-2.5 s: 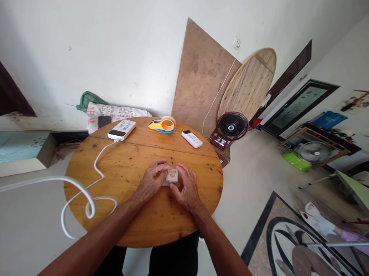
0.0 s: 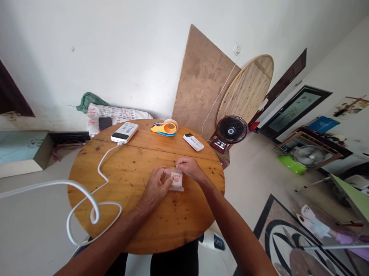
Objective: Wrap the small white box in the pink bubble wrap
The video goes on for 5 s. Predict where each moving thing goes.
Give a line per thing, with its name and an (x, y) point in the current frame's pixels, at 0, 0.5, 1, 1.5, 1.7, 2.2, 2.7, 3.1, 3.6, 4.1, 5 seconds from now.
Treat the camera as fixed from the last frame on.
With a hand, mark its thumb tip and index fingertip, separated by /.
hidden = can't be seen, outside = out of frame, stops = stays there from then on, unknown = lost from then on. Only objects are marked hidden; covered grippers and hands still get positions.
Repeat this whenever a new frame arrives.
right hand: (178, 166)/(176, 166) (178, 174)/(175, 177) (177, 185)/(172, 178) (177, 187)/(176, 176) (178, 190)/(182, 169) (178, 190)/(178, 173) (183, 185)/(183, 174) (185, 172)/(184, 167) (178, 165)/(177, 167) (179, 175)/(175, 180) (187, 180)/(182, 178)

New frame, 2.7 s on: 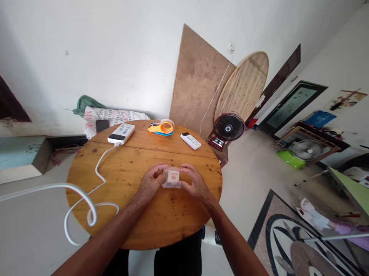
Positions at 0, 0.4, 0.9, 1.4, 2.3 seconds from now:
left hand: (166, 176)/(167, 167) (165, 174)/(167, 172) (169, 181)/(171, 176) stops
right hand: (179, 182)/(179, 171) (181, 169)/(180, 165) (174, 163)/(174, 165) (175, 173)/(171, 177) (183, 177)/(178, 175)

